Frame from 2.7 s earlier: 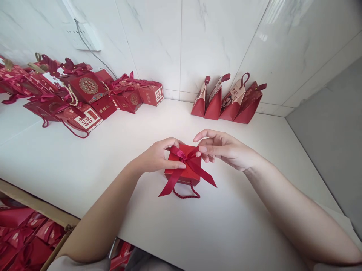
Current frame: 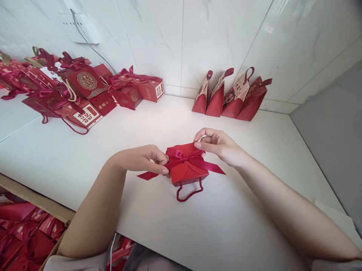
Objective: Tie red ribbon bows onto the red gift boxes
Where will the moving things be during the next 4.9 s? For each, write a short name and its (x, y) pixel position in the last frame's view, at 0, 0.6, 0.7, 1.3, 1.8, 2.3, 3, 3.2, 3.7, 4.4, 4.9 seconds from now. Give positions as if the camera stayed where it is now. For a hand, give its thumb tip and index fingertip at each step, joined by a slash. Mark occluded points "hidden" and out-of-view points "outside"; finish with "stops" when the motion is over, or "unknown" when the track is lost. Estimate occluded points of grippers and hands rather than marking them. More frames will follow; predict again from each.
left hand: (171, 173)/(150, 169) (177, 168)/(168, 179) (177, 170)/(168, 180) (177, 151)/(167, 155) (195, 163)/(193, 162) (193, 163)/(188, 163) (178, 164)/(174, 162) (177, 166)/(173, 164) (178, 155)/(167, 164) (176, 178)/(169, 169) (175, 178)/(170, 167)
right hand: (195, 145)/(197, 144) (196, 150)/(194, 150) (195, 151)/(194, 150) (196, 149)/(194, 147) (199, 152)/(194, 148) (200, 149)/(198, 146) (201, 147)/(199, 152) (202, 153)/(201, 153) (198, 156)/(205, 166) (202, 174)/(213, 181) (208, 179)/(219, 181)

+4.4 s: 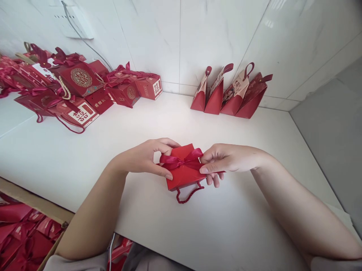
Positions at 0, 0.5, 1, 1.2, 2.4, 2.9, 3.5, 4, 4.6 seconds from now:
red gift box with ribbon bow and cord handles: (184, 166) (183, 168) (184, 168) (184, 168) (184, 168) (184, 169) (188, 170) (183, 160) (180, 156)
left hand: (174, 178)/(166, 169) (173, 178)/(168, 167) (173, 178)/(166, 166) (173, 179)/(165, 166) (173, 163)/(163, 169) (173, 165)/(163, 169) (188, 156)/(187, 149) (186, 153)/(184, 142) (184, 144)/(180, 137)
right hand: (200, 174)/(212, 181) (206, 178)/(217, 180) (212, 179)/(221, 177) (204, 152)/(206, 157) (199, 162)/(211, 165) (200, 163)/(213, 165) (198, 140)/(206, 154) (200, 133)/(197, 142) (205, 166)/(216, 179)

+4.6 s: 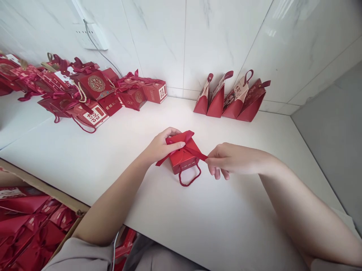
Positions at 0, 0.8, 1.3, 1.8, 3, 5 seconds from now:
red gift box with ribbon bow and cord handles: (183, 153) (183, 148) (183, 149) (184, 152) (184, 152) (191, 128)
left hand: (186, 142)/(183, 136) (181, 132)/(183, 136) (179, 133)/(181, 138) (183, 134)/(181, 137) (186, 154)/(182, 128) (186, 138)/(187, 117)
right hand: (205, 162)/(215, 174) (174, 173)/(164, 162) (185, 169)/(174, 173) (203, 185)/(188, 189) (209, 194)/(203, 184) (198, 145)/(204, 117)

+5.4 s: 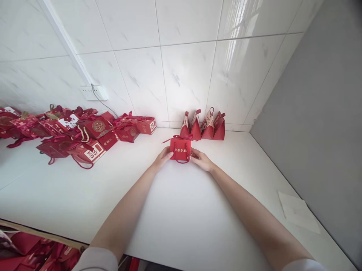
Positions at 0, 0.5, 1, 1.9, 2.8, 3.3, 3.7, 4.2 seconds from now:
red gift box with ribbon bow and cord handles: (180, 149) (180, 150) (180, 147) (175, 149) (172, 149) (175, 151) (176, 151) (185, 155)
left hand: (173, 151)/(175, 146) (172, 154)/(174, 149) (173, 153)/(168, 143) (166, 150)/(166, 145) (158, 146)/(175, 142) (168, 147)/(182, 151) (167, 147)/(183, 153) (181, 166)/(165, 140)
right hand: (187, 158)/(185, 148) (188, 158)/(185, 149) (185, 159)/(191, 143) (183, 159)/(184, 148) (181, 166)/(180, 147) (183, 162)/(186, 142) (183, 162)/(186, 143) (196, 148)/(191, 148)

